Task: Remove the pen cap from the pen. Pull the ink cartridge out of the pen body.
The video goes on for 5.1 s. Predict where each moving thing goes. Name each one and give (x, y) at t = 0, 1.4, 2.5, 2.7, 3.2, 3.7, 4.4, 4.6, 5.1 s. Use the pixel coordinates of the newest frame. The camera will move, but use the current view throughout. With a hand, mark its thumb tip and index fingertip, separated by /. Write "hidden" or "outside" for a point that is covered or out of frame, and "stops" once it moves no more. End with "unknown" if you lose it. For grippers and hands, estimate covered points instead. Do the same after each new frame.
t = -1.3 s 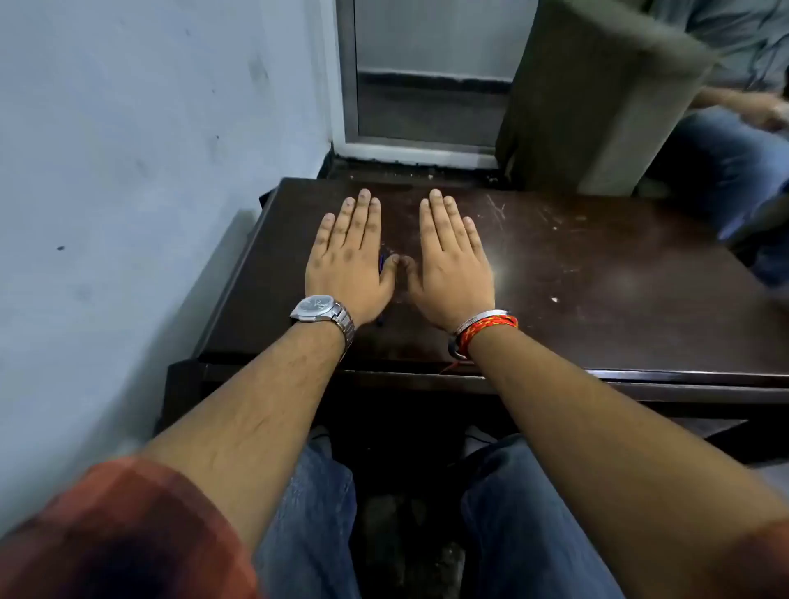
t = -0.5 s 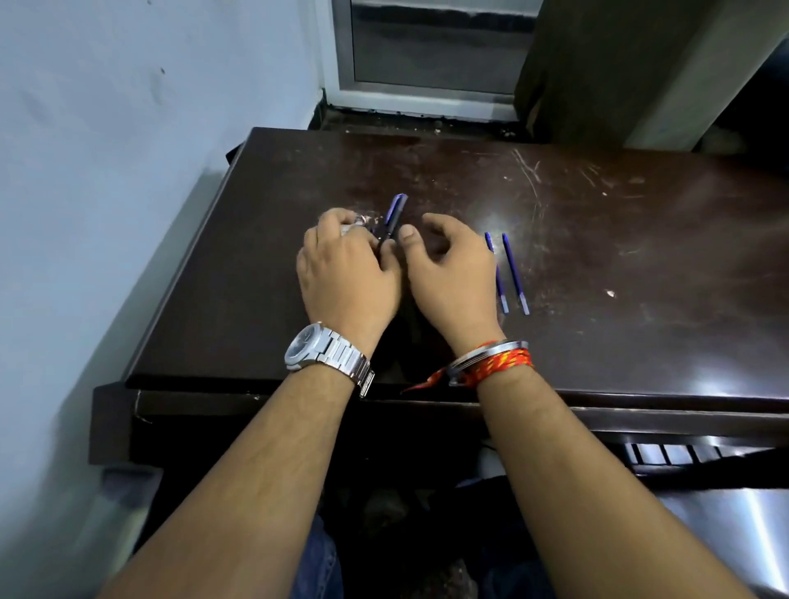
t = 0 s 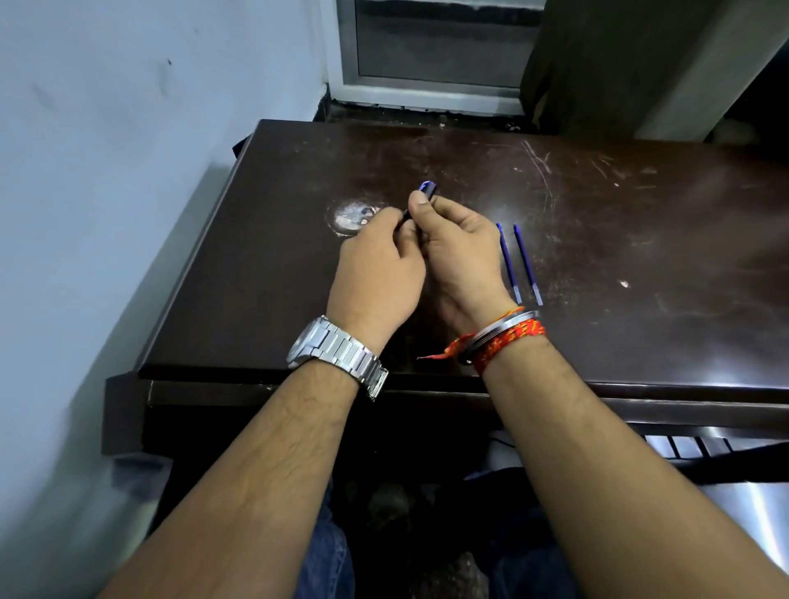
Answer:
black pen barrel: (404, 220) (413, 266) (422, 244) (421, 242) (421, 245) (421, 247) (419, 243) (420, 243) (396, 278)
black pen cap with blue clip: (423, 194) hidden hidden hidden hidden hidden hidden hidden (417, 265)
black pen grip with blue tip: hidden (422, 218) (431, 203) (425, 213) (427, 204) (429, 202) (428, 197) (436, 192) (444, 237)
left hand: (403, 221)/(411, 235) (427, 254)/(417, 247) (430, 242)/(427, 242) (430, 242)/(423, 241) (429, 243)/(427, 236) (428, 245)/(427, 249) (425, 239)/(423, 246) (430, 240)/(432, 241) (410, 253)/(405, 262)
right hand: (407, 201)/(405, 221) (410, 219)/(413, 234) (421, 208)/(428, 205) (432, 198)/(428, 200) (434, 212)/(431, 194) (417, 206)/(436, 204) (414, 201)/(441, 200) (438, 195)/(454, 186) (438, 241)/(447, 248)

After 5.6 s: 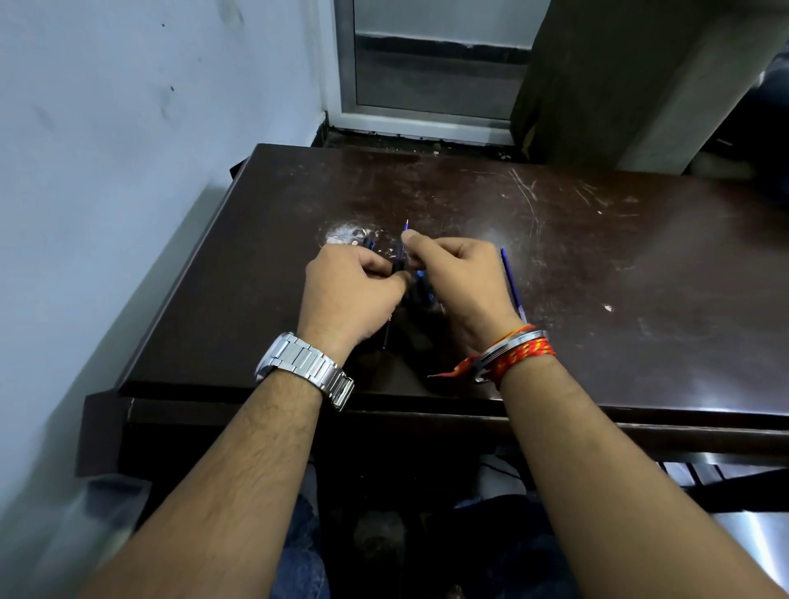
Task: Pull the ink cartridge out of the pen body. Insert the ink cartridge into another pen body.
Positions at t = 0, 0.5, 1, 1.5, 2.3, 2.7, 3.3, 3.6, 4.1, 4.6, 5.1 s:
black pen barrel: (393, 303) (385, 291) (378, 280) (370, 269) (360, 265) (356, 262) (366, 260) (369, 261) (416, 266) stops
blue ink cartridge: (404, 245) (449, 250) (415, 279) (400, 282) (356, 260) (359, 250) hidden hidden hidden hidden hidden
blue ink cartridge: hidden hidden hidden (501, 310) hidden hidden hidden (491, 269) (474, 214) (474, 199) (436, 209)
blue ink cartridge: (513, 284) (513, 284) (513, 284) (513, 284) (513, 284) (513, 284) (512, 255) (572, 291) (590, 290) stops
left hand: (409, 270)/(403, 277) (350, 270)/(338, 287) (342, 282)/(321, 287) (404, 289)/(396, 295) (353, 281)/(350, 285) (371, 267)/(363, 279) (377, 263)/(373, 273) (380, 265)/(378, 274) (432, 271)/(430, 255) (438, 279)/(436, 266) (437, 272)/(433, 261)
right hand: (405, 236)/(404, 266) (466, 215)/(457, 233) (411, 240)/(413, 256) (396, 246)/(398, 261) (464, 261)/(456, 264) (485, 281)/(490, 277) (496, 278)/(508, 276) (501, 282)/(508, 276) (478, 214)/(470, 217) (474, 196)/(469, 185) (420, 224)/(423, 228)

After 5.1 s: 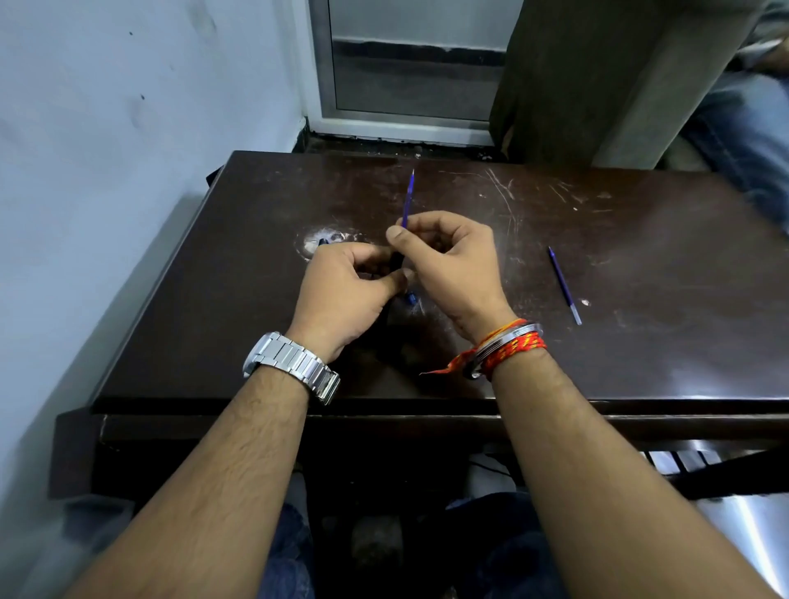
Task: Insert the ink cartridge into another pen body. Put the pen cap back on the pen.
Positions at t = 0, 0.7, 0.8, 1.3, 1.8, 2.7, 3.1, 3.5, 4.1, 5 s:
black pen barrel: (394, 269) (368, 266) (375, 266) (400, 280) (393, 271) (391, 267) (388, 287) stops
black pen grip with blue tip: (412, 298) (399, 281) (408, 273) (442, 193) (407, 218) (400, 221) stops
blue ink cartridge: (407, 210) (371, 220) (380, 223) (411, 244) hidden hidden hidden hidden hidden hidden
left hand: (414, 274)/(409, 262) (386, 258)/(387, 251) (392, 264)/(390, 259) (417, 290)/(411, 281) (412, 278)/(407, 268) (420, 260)/(398, 249) (408, 262)/(386, 235) (405, 264)/(389, 230) (408, 267)/(397, 233) (408, 261)/(388, 229)
right hand: (394, 226)/(398, 230) (407, 287)/(412, 287) (415, 279)/(416, 284) (441, 200)/(437, 194) (405, 220)/(402, 221) (397, 231)/(397, 218) (395, 232)/(393, 223) (397, 238)/(389, 232) (390, 234)/(401, 222) (387, 235)/(392, 224)

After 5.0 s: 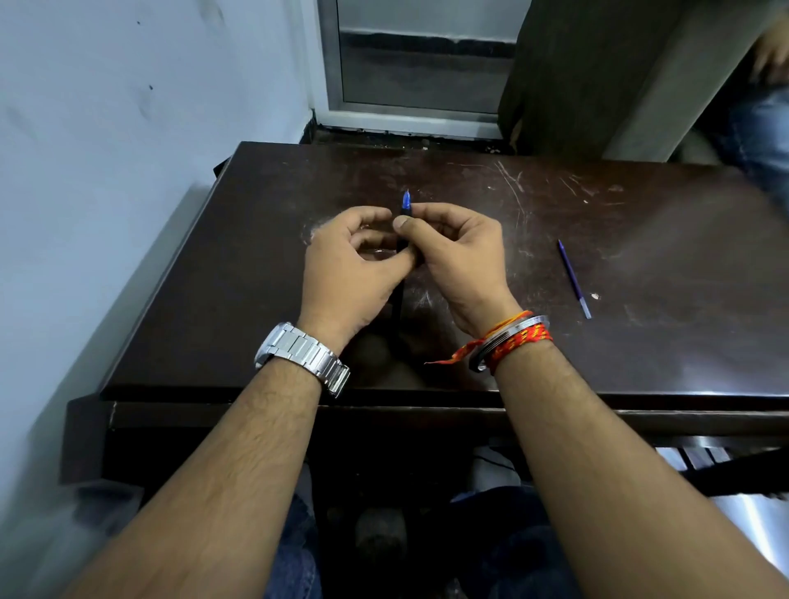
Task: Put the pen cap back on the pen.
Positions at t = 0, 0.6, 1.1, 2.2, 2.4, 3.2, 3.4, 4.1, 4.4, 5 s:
black pen barrel: (399, 279) (398, 280) (401, 280) (368, 271) (373, 274) (406, 283) (405, 284) (395, 284) (399, 276) (403, 277)
black pen cap with blue clip: hidden hidden hidden (386, 279) (392, 272) (446, 195) (433, 199) (409, 208) (419, 205) (419, 205)
black pen grip with blue tip: (406, 210) (404, 210) (407, 211) (367, 214) (374, 219) (415, 243) (417, 244) hidden hidden hidden
left hand: (416, 252)/(395, 219) (416, 256)/(388, 222) (410, 252)/(391, 220) (382, 248)/(367, 230) (388, 254)/(373, 236) (419, 283)/(413, 263) (424, 283)/(419, 265) (412, 256)/(391, 222) (403, 261)/(398, 231) (419, 274)/(404, 235)
right hand: (395, 225)/(400, 214) (398, 224)/(399, 215) (399, 225)/(401, 216) (398, 257)/(403, 255) (382, 281)/(388, 264) (440, 202)/(450, 183) (429, 207)/(437, 186) (399, 225)/(408, 189) (411, 221)/(421, 187) (408, 225)/(421, 181)

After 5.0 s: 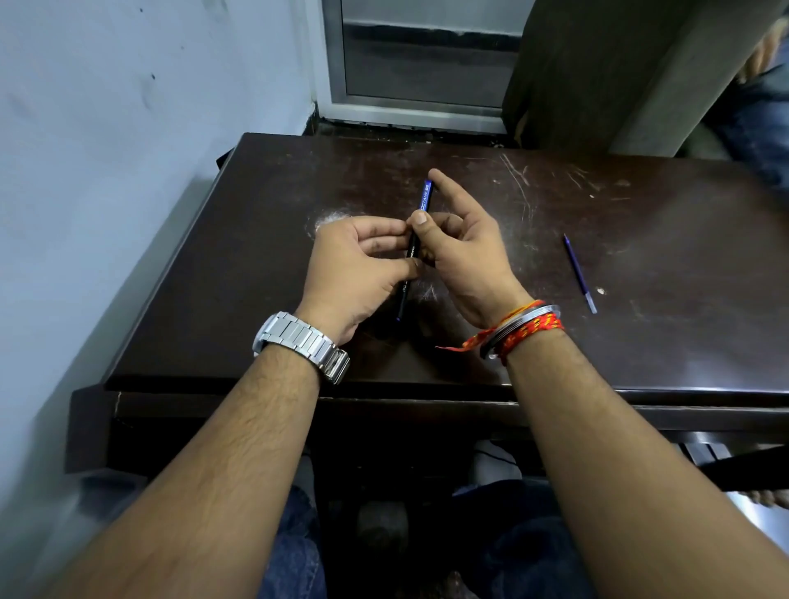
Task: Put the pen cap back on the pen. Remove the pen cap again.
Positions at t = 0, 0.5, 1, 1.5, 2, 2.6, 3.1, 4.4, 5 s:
black pen barrel: (408, 269) (403, 275) (385, 274) (356, 273) (416, 264) (503, 268) (512, 267) (528, 275) (528, 275)
black pen cap with blue clip: (425, 198) (420, 207) (398, 226) (360, 237) (416, 218) (504, 234) (506, 241) (524, 242) (524, 242)
black pen with blue tip: hidden hidden hidden hidden hidden hidden (333, 254) (329, 245) (407, 237)
black pen cap with blue clip: (335, 229) (335, 229) (335, 229) (335, 229) (335, 229) (335, 229) (335, 229) (341, 224) (438, 208)
left hand: (425, 267)/(410, 228) (418, 274)/(407, 233) (400, 275)/(384, 256) (364, 274)/(353, 261) (426, 268)/(407, 247) (423, 269)/(399, 254) (439, 272)/(417, 258) (327, 251)/(327, 254) (412, 235)/(418, 255)
right hand: (414, 217)/(428, 173) (410, 226)/(417, 186) (423, 229)/(428, 208) (418, 248)/(420, 242) (406, 254)/(404, 258) (498, 252)/(508, 255) (516, 254)/(524, 260) (432, 247)/(432, 258) (421, 210)/(413, 225)

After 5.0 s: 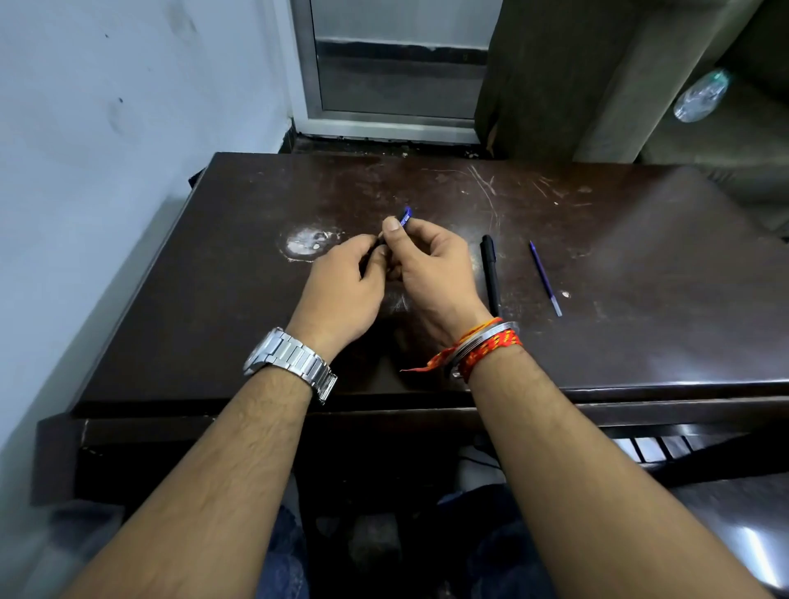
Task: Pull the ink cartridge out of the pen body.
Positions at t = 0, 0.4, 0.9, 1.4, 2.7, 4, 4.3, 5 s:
black pen with blue tip: (372, 251) (375, 254) (361, 274) (336, 269) (379, 256) stops
black pen cap with blue clip: (402, 221) (413, 218) (418, 237) (403, 243) hidden hidden hidden hidden
left hand: (379, 248)/(386, 267) (396, 243)/(403, 259) (364, 292)/(347, 302) (347, 284)/(327, 296) (389, 268)/(389, 271) stops
right hand: (386, 224)/(378, 239) (399, 222)/(386, 238) (408, 227)/(403, 245) (389, 237)/(389, 253) (373, 226)/(367, 251) (379, 229)/(367, 242) stops

